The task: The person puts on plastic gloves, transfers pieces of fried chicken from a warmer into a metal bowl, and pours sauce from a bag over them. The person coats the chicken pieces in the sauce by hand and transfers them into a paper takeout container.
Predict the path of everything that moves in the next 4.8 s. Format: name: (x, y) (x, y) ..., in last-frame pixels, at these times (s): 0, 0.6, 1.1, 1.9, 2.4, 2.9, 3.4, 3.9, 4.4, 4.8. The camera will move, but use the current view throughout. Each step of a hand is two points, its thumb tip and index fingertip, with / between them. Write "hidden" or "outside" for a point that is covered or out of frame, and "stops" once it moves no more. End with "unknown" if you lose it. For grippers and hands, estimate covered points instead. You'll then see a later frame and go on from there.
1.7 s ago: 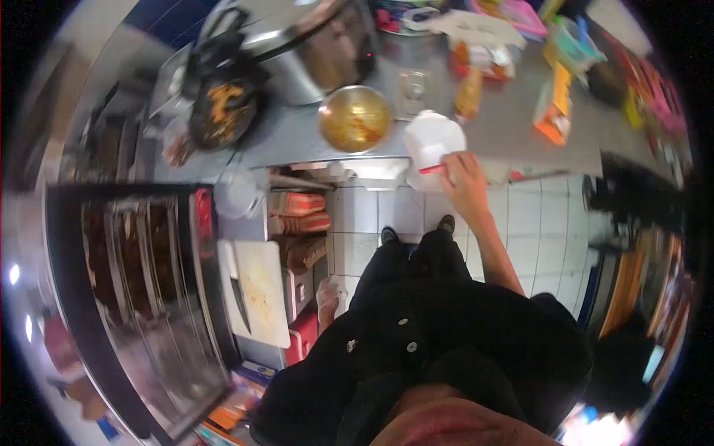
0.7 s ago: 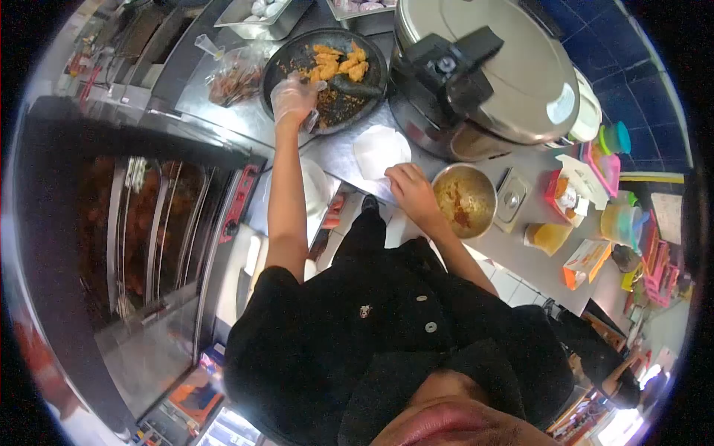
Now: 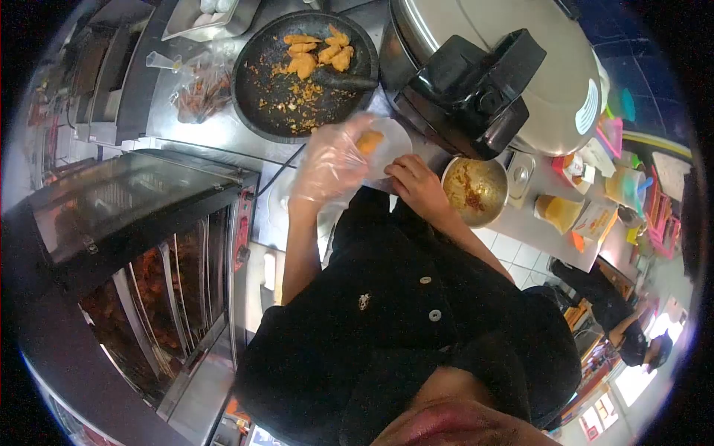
fried chicken piece: (301, 48) (302, 47) (283, 92) (374, 127) stops
fried chicken piece: hidden hidden hidden (322, 100) (381, 139) (381, 139) hidden hidden hidden hidden
fried chicken piece: (341, 59) (341, 59) (341, 59) (341, 59) (341, 59) (344, 52) (385, 149) stops
fried chicken piece: (328, 54) (328, 54) (328, 54) (328, 54) (328, 54) (328, 52) (328, 50) (391, 144) stops
fried chicken piece: (300, 39) (300, 39) (300, 39) (300, 39) (300, 39) (300, 39) (300, 39) (300, 39) (316, 57) (331, 76)
left hand: (369, 156)/(368, 116) (305, 74)/(310, 52) (301, 96)/(287, 79) (311, 107)/(309, 92) (347, 121)/(338, 88) (346, 62)/(327, 41) (338, 69)/(329, 58) (354, 139)/(360, 93) (346, 51)/(323, 44) (330, 53)/(318, 42)

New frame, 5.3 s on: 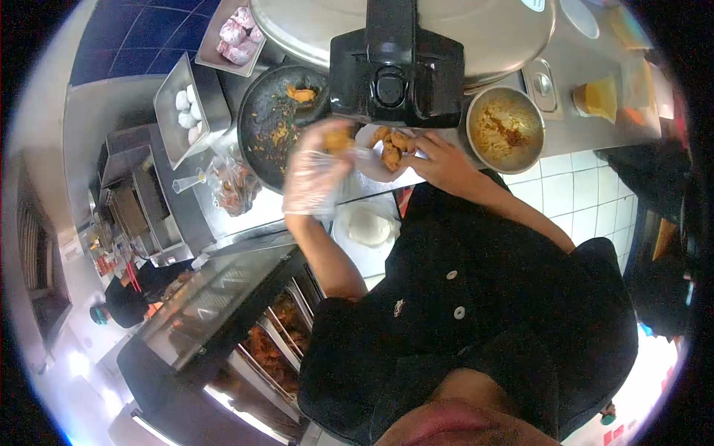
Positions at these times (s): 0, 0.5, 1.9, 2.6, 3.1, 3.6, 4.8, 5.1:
red paper takeout box with white inside: (384, 152) (389, 148) (386, 151) (386, 149) (387, 147) (380, 159) (522, 162) (556, 132)
fried chicken piece: (336, 140) (389, 132) (388, 134) (388, 134) hidden hidden hidden hidden
fried chicken piece: (300, 95) (300, 95) (355, 160) (385, 150) (384, 157) (382, 164) hidden hidden
left hand: (353, 153)/(341, 125) (402, 154)/(392, 147) (335, 154)/(333, 146) (384, 161)/(367, 159) (387, 158)/(378, 147) (326, 185)/(319, 178) (491, 180)/(486, 176) (499, 160)/(503, 158)
right hand: (418, 169)/(404, 161) (424, 173)/(409, 165) (420, 170)/(408, 166) (423, 168)/(411, 158) (418, 174)/(408, 165) (431, 162)/(424, 151) (541, 131)/(511, 132) (581, 111)/(563, 94)

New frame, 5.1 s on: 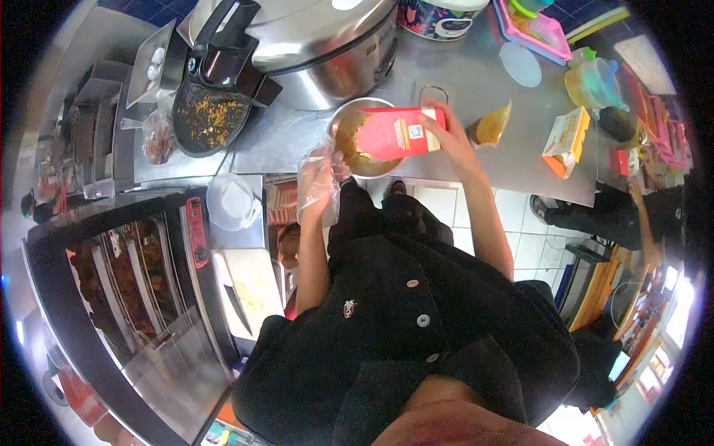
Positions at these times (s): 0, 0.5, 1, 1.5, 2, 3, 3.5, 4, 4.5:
red paper takeout box with white inside: (396, 133) (410, 104) (461, 110) (458, 77) stops
clear plastic bag of yellow sauce: (491, 126) (491, 126) (491, 126) (491, 126) (491, 126) (489, 117) (489, 95) (437, 120) (415, 164)
left hand: (329, 150)/(338, 152) (315, 155)/(320, 153) (373, 129)/(358, 107) (380, 133)/(376, 103) (394, 127)/(384, 110) (401, 127)/(395, 119) (458, 132)/(446, 88) (445, 167)/(433, 126) (421, 194)/(413, 153)
right hand: (426, 113)/(423, 104) (421, 92)/(439, 68) (476, 134)/(459, 126) (447, 100)/(461, 103) (492, 151)/(510, 141) (511, 103)/(507, 99) (538, 80)/(530, 76) (484, 96)/(476, 95) (446, 131)/(443, 125)

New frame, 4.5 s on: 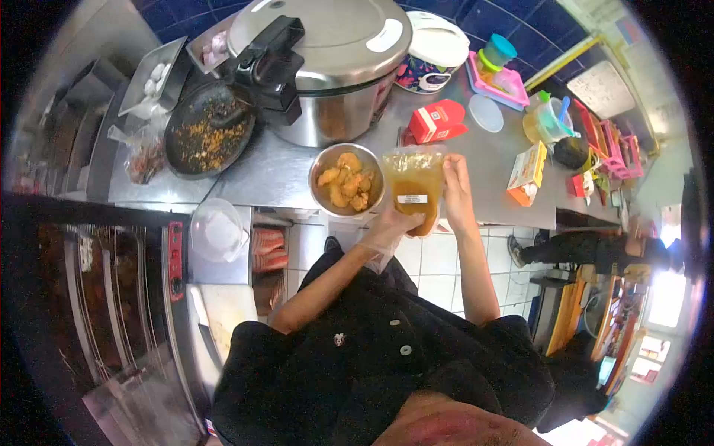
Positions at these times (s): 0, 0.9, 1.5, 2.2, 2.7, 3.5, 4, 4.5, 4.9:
clear plastic bag of yellow sauce: (414, 190) (390, 193) (398, 196) (418, 199) (431, 213) (443, 212) (420, 215) (437, 228) (465, 217)
left hand: (424, 211)/(414, 179) (404, 212)/(412, 205) (411, 212)/(423, 210) (437, 216)/(445, 207) (447, 219)/(452, 208) (453, 220)/(461, 210) (432, 229)/(443, 219) (448, 234)/(455, 222) (473, 224)/(479, 210)
right hand: (444, 158)/(439, 155) (376, 181)/(390, 160) (387, 189)/(401, 167) (405, 188)/(411, 163) (413, 203)/(415, 175) (432, 194)/(442, 165) (411, 190)/(428, 164) (423, 212)/(433, 182) (454, 198)/(464, 166)

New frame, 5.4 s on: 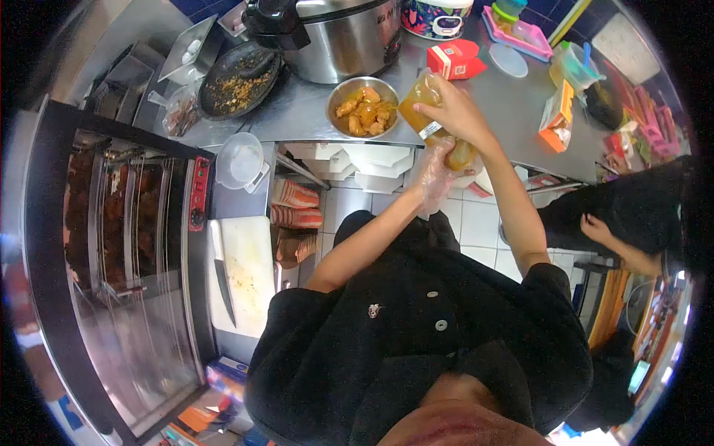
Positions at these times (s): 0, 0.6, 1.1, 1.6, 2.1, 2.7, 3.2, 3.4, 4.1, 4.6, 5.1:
round metal mixing bowl: (364, 108) (364, 108) (364, 108) (364, 108) (364, 108) (364, 108) (364, 108) (364, 108) (364, 108) (367, 111) (398, 115)
clear plastic bag of yellow sauce: (433, 120) (420, 102) (417, 93) (412, 68) (437, 91) (493, 137) (496, 106) stops
left hand: (451, 139)/(463, 133) (428, 119)/(447, 118) (398, 132)/(383, 93) (121, 326)/(119, 321) (316, 130)/(314, 124) (348, 107)/(350, 104) (312, 124)/(312, 125) (311, 131)/(310, 129) (328, 120)/(325, 113) (323, 106)/(307, 96) (323, 102)/(315, 93)
right hand: (418, 106)/(429, 79) (403, 81)/(419, 58) (455, 78)/(449, 71) (443, 54)/(442, 44) (467, 96)/(458, 91) (515, 146)/(508, 140) (510, 113)/(507, 112) (510, 117)/(509, 115) (480, 155)/(489, 152) (392, 121)/(391, 118) (418, 135)/(422, 131)

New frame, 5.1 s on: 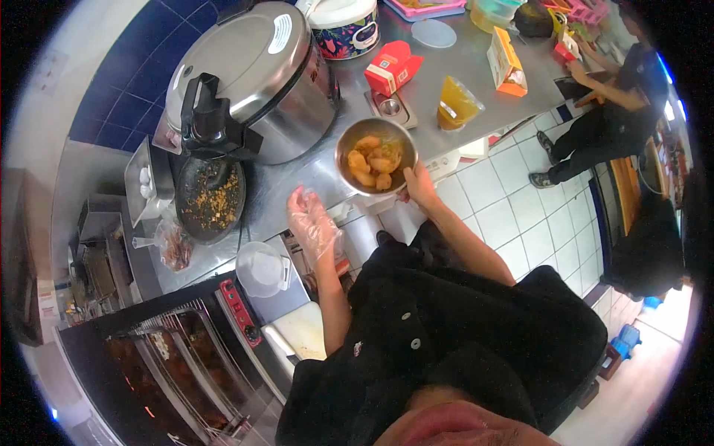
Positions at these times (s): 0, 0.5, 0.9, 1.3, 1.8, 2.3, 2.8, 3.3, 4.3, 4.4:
round metal mixing bowl: (376, 157) (377, 168) (373, 169) (375, 171) (389, 149) (373, 163) (381, 148) (369, 153) (353, 163) (358, 155)
left hand: (312, 194)/(299, 188) (338, 184)/(328, 174) (328, 191)/(318, 181) (344, 185)/(333, 170) (341, 185)/(330, 170) (337, 186)/(325, 173) (340, 179)/(327, 162) (387, 173)/(363, 142) (362, 160)/(355, 144) (359, 153)/(353, 149)
right hand: (406, 169)/(405, 161) (416, 170)/(414, 164) (409, 171)/(407, 161) (413, 173)/(410, 159) (415, 169)/(413, 158) (411, 162)/(410, 157) (410, 163)/(408, 157) (401, 167)/(408, 151) (384, 170)/(385, 166) (389, 163)/(391, 156)

